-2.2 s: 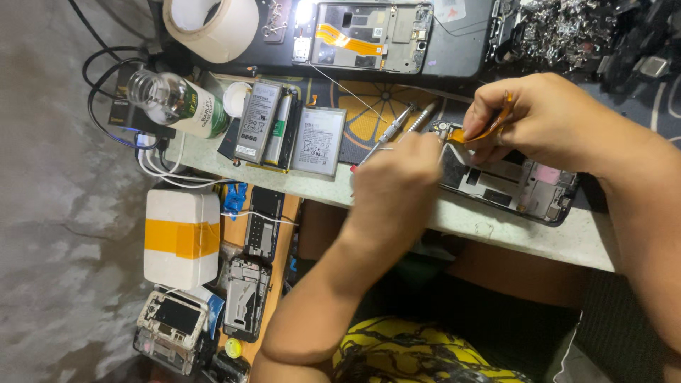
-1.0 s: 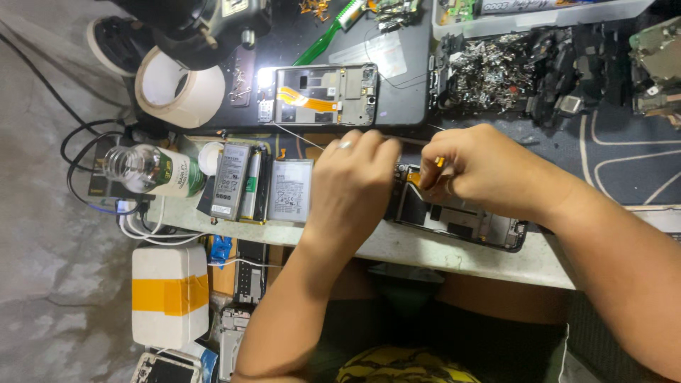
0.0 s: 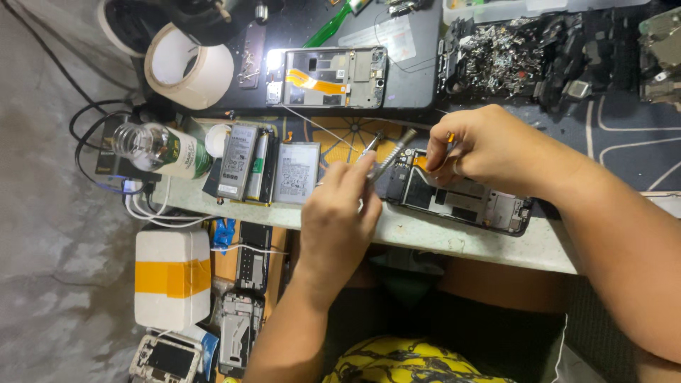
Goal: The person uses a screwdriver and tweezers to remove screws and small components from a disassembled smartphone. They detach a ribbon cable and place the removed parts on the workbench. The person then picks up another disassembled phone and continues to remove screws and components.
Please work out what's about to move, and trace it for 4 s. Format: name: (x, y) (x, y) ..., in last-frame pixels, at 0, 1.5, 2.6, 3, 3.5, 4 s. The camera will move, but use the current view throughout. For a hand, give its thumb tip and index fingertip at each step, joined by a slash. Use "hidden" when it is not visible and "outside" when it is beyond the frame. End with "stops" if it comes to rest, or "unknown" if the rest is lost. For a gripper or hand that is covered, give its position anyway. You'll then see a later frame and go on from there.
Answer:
silver pen-shaped precision tool: (387, 162) (341, 175) (361, 184) (354, 187) (352, 217) (370, 211)
left hand: (370, 187)/(371, 157) (334, 178)/(363, 174) (334, 227)/(348, 186) (367, 188)/(361, 171) (379, 198)/(375, 182) (399, 195)/(395, 177)

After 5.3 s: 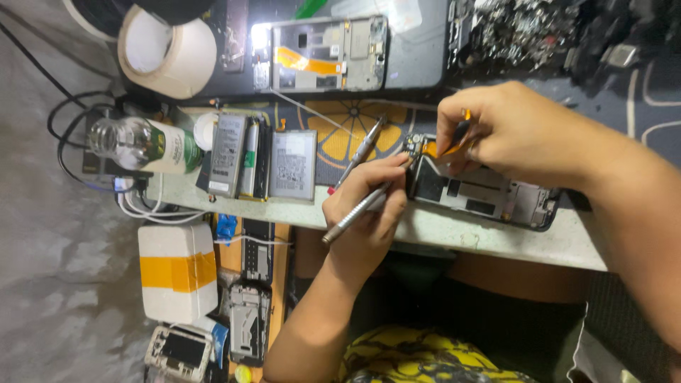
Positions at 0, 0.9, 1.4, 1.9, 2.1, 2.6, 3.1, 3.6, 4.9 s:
silver pen-shaped precision tool: (366, 204) (371, 203) (361, 182) (370, 203) (370, 197) (369, 197) (358, 179) stops
orange ribbon cable: (455, 145) (456, 142) (459, 139) (457, 138) (458, 139) (456, 140) (455, 143) (433, 145) hidden
left hand: (402, 182)/(397, 168) (408, 179)/(401, 166) (401, 165)/(392, 156) (408, 180)/(398, 167) (406, 174)/(397, 164) (406, 175)/(395, 168) (398, 166)/(389, 159) (400, 164)/(384, 159) (396, 165)/(382, 161)
right hand: (456, 150)/(444, 152) (454, 151)/(441, 149) (454, 153)/(444, 150) (457, 154)/(444, 151) (456, 156)/(443, 153) (461, 151)/(445, 151) (428, 168)/(449, 160) (435, 158)/(423, 146) (440, 148)/(433, 150)

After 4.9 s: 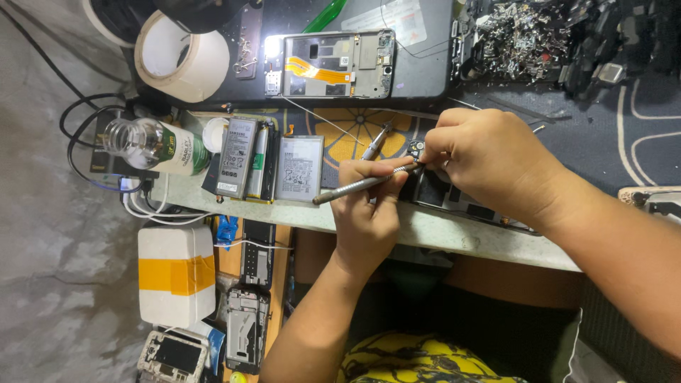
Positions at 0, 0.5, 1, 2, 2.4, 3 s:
right hand: (440, 159)/(434, 160) (433, 166)/(434, 146) (432, 164)/(433, 144) (434, 163)/(425, 158) (436, 167)/(431, 164) (455, 178)/(441, 169)

